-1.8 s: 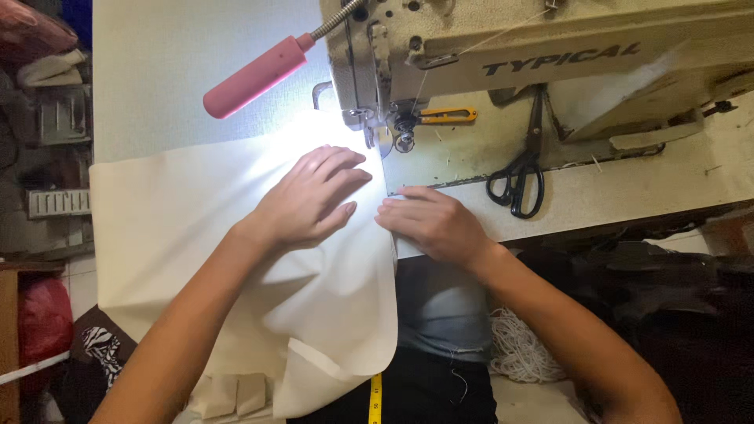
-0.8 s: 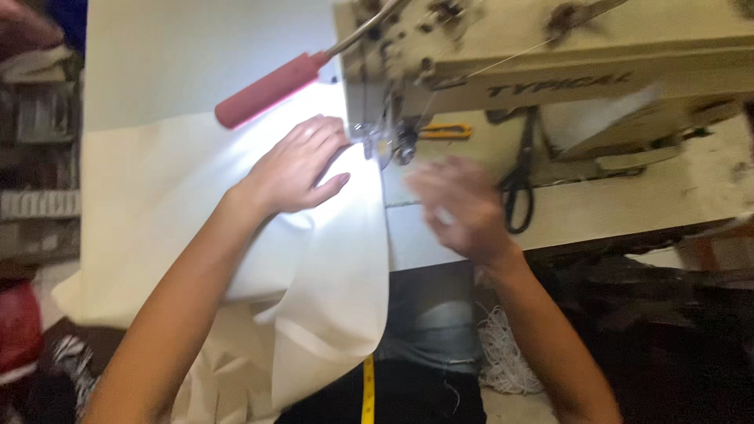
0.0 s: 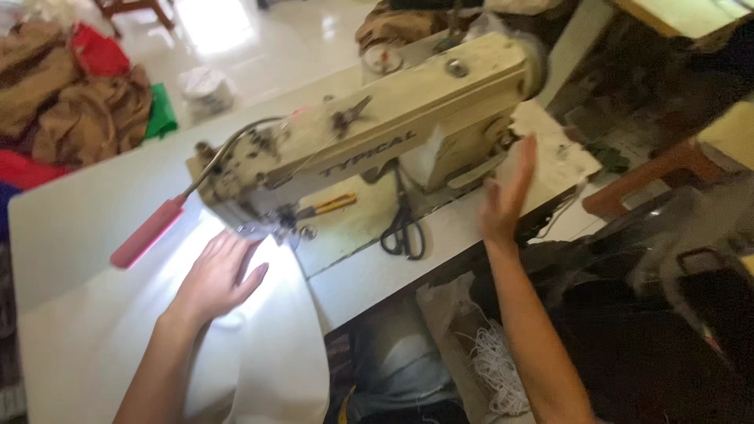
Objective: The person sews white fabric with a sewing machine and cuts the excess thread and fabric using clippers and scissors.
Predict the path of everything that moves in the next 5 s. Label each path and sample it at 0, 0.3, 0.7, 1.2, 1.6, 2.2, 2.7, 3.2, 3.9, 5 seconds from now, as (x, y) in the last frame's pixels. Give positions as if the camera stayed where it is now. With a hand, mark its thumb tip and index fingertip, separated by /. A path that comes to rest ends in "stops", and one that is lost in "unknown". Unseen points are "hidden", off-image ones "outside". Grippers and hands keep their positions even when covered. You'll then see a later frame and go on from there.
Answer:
large white fabric panel: (177, 324) (161, 376) (164, 379) (167, 387) (171, 388) (166, 392) (167, 385) (164, 382) (184, 375) (169, 313)
left hand: (266, 266)/(261, 244) (278, 347)/(270, 335) outside outside outside (337, 406)/outside (302, 405)/outside (318, 402)/(302, 423) (281, 362)/(291, 323) (249, 293)/(261, 262)
right hand: (492, 183)/(527, 141) (360, 355)/(356, 356) (304, 404)/(299, 384) outside/(336, 420) outside outside (281, 271)/(271, 274) (302, 315)/(280, 325) (321, 343)/(312, 345) (292, 274)/(286, 277)

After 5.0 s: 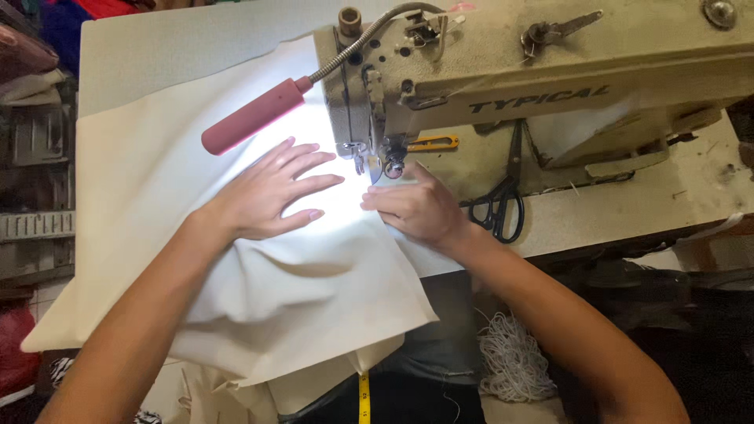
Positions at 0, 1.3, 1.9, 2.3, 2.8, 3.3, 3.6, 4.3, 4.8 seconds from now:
large white fabric panel: (236, 206) (236, 228) (242, 169) (242, 208) (224, 189) (223, 229) (231, 240) (247, 267) (251, 267)
left hand: (322, 214)/(339, 182) (226, 174)/(219, 116) (356, 229)/(365, 183) (353, 230)/(362, 196) (372, 361)/(367, 333) (359, 389)/(376, 363) (360, 385)/(362, 372) (360, 385)/(371, 375) (380, 414)/(382, 381)
right hand: (370, 208)/(363, 210) (383, 277)/(364, 264) outside (707, 206)/(750, 158) (372, 322)/(376, 305) (401, 354)/(373, 327) (381, 358)/(382, 328) (393, 396)/(383, 383) (397, 394)/(401, 417)

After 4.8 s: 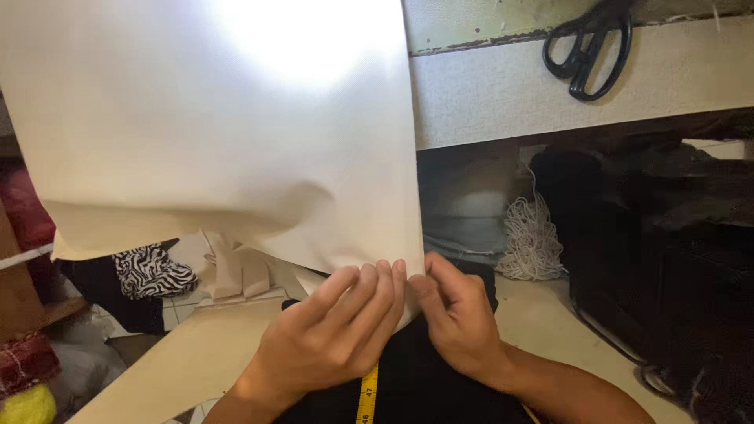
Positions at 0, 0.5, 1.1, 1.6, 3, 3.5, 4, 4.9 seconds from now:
large white fabric panel: (218, 106) (203, 92) (186, 41) (202, 49) outside outside outside outside
left hand: (396, 302)/(399, 264) (442, 236)/(384, 252) (349, 221)/(302, 253) (364, 224)/(363, 262) (342, 145)/(376, 97) (340, 152)/(377, 116) (333, 122)/(373, 84) (322, 18)/outside
right hand: (415, 276)/(417, 299) (404, 286)/(409, 294) (362, 9)/(379, 33) (409, 90)/(380, 95) (416, 164)/(397, 161) (418, 164)/(398, 159) (410, 126)/(394, 127) (398, 8)/(406, 34)

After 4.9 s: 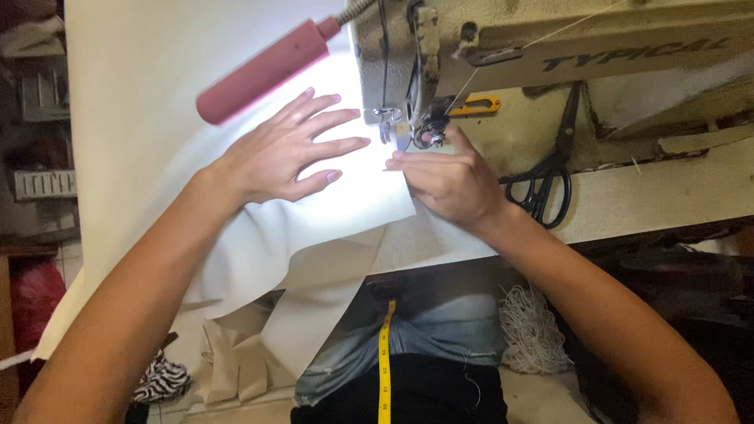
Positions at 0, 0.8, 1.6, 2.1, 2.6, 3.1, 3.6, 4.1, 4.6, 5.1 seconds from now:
large white fabric panel: (218, 130) (241, 98) (242, 114) (229, 139) (216, 128) (230, 126) (237, 138) (236, 145) (232, 140) (232, 118)
narrow white fabric strip: (318, 300) (318, 300) (318, 300) (318, 300) (357, 368) (382, 374) (396, 363) (377, 340) (363, 336) (359, 338)
left hand: (339, 175)/(365, 145) (348, 174)/(377, 142) (352, 173)/(379, 142) (295, 174)/(298, 130) (166, 175)/(122, 129) (289, 236)/(284, 188) (387, 274)/(387, 270) (394, 275)/(391, 274) (330, 234)/(357, 202) (330, 218)/(354, 185)

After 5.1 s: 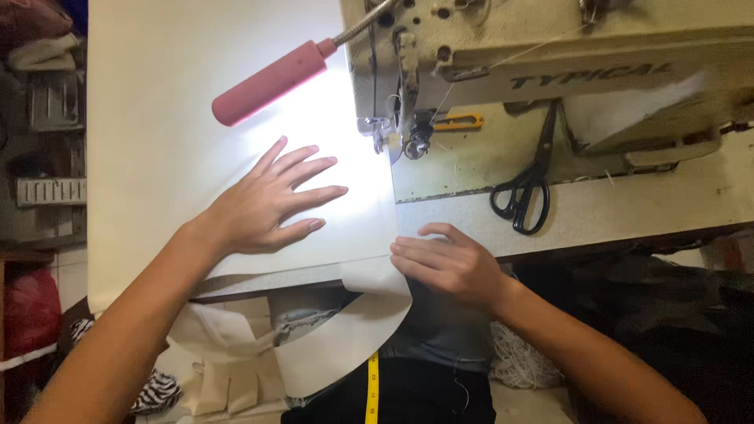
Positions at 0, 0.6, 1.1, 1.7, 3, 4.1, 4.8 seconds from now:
large white fabric panel: (236, 130) (229, 123) (229, 115) (216, 116) (203, 138) stops
black scissors: (534, 177) (534, 177) (534, 177) (534, 177) (534, 177) (600, 215) (480, 242)
narrow white fabric strip: (348, 342) (346, 345) (343, 348) (343, 348) (343, 348) (366, 282) (360, 273)
left hand: (322, 224)/(345, 195) (357, 230)/(368, 188) (381, 269)/(391, 207) (377, 276)/(387, 215) (292, 223)/(283, 189) (371, 295)/(379, 280) (362, 279)/(371, 270)
right hand: (403, 265)/(393, 264) (397, 267)/(387, 258) (647, 163)/(660, 151) (646, 163)/(661, 155) (614, 182)/(617, 176) (610, 262)/(599, 205) (495, 293)/(484, 268)

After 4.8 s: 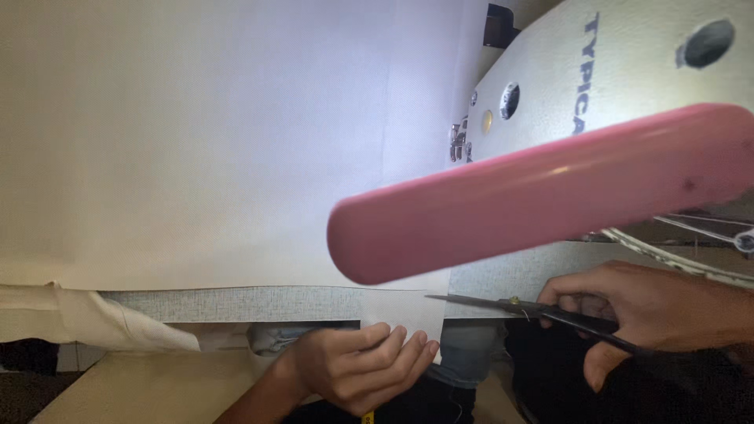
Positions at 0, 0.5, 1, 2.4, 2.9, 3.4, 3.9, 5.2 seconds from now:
large white fabric panel: (224, 130) (224, 130) (224, 130) (224, 130) (280, 51) (222, 97) (190, 117) (163, 149)
black scissors: (565, 320) hidden hidden (602, 268) (614, 276) stops
narrow white fabric strip: (403, 324) (368, 317) (392, 322) (424, 398) stops
left hand: (422, 359)/(433, 346) (399, 362)/(424, 348) (405, 361)/(420, 346) (497, 355)/(519, 335) (462, 264)/(467, 177) (415, 327)/(415, 248) (413, 278)/(422, 206) (419, 283)/(428, 208)

